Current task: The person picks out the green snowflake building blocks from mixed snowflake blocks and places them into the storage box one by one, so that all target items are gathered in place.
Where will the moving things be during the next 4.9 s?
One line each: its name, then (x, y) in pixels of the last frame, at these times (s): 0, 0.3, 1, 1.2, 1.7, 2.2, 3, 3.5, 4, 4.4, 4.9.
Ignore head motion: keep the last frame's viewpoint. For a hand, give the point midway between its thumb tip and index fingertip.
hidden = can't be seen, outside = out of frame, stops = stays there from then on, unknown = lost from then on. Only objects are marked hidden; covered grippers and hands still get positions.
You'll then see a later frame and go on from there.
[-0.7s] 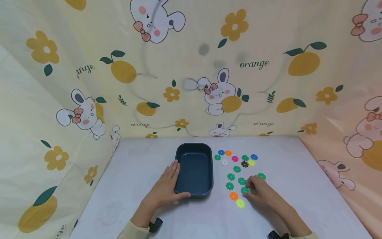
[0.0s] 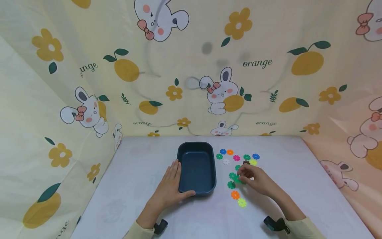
green snowflake block: (238, 179) (225, 168) (198, 168) (194, 169) (188, 174) (187, 177) stops
green snowflake block: (232, 175) (232, 175) (232, 175) (232, 175) (232, 175) (232, 175) (232, 175) (232, 175) (232, 175) (232, 174) (225, 168)
right hand: (242, 177) (231, 166) (203, 164) (199, 166) (193, 170) (192, 173) (207, 163) (231, 168) (236, 176) (235, 174) (230, 166)

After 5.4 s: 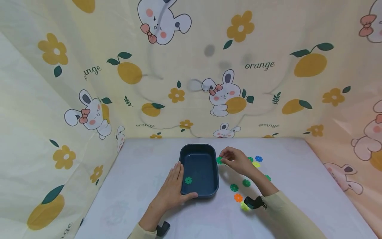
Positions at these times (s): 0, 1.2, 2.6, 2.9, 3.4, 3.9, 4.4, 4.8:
green snowflake block: (220, 161) (191, 170) (189, 173) stops
green snowflake block: (234, 188) (234, 188) (234, 188) (234, 188) (234, 188) (233, 187) (229, 182) (224, 167)
right hand: (224, 158) (197, 167) (215, 163) (229, 170) (238, 185) (236, 188) (234, 180) (228, 166)

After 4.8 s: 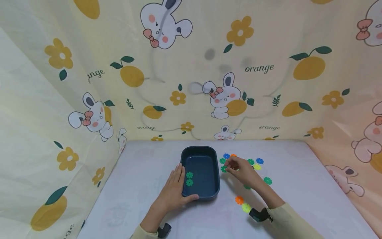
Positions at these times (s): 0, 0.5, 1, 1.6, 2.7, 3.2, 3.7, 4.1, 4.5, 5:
green snowflake block: (224, 169) (207, 163) (197, 163) (194, 166) (190, 168) stops
green snowflake block: (223, 161) (223, 161) (223, 161) (223, 161) (223, 161) (223, 161) (222, 160) (223, 161) (225, 160) (219, 151)
right hand: (229, 168) (213, 162) (202, 161) (199, 163) (206, 150) (224, 149) (226, 159) (226, 160) (230, 157) (223, 150)

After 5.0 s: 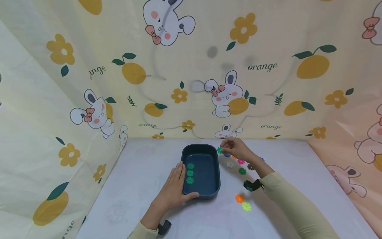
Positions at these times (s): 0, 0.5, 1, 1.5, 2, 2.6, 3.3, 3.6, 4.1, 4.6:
green snowflake block: (220, 150) (207, 154) (200, 157) (197, 158) (194, 160) stops
right hand: (224, 149) (211, 152) (204, 155) (201, 157) (199, 158) (198, 157) (223, 152) (238, 158) (247, 171) (244, 170)

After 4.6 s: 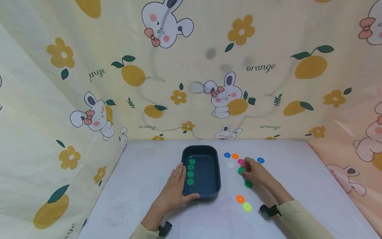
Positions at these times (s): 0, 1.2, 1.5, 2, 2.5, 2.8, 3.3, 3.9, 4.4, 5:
green snowflake block: (241, 171) (213, 166) (207, 169) (201, 176) (199, 180) stops
right hand: (244, 171) (219, 165) (212, 168) (205, 174) (203, 177) (203, 178) (206, 170) (239, 171) (251, 183) (252, 185)

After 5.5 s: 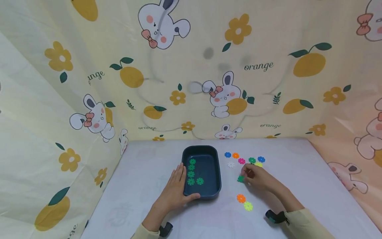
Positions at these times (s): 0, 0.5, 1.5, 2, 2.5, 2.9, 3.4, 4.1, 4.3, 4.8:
green snowflake block: (241, 179) (225, 165) (200, 170) (199, 172) stops
green snowflake block: (252, 160) (252, 160) (252, 160) (252, 160) (252, 160) (252, 160) (252, 160) (252, 160) (251, 160) (243, 158)
right hand: (246, 177) (230, 163) (203, 167) (203, 169) (203, 166) (218, 158) (245, 154) (256, 160) (256, 160) (247, 157)

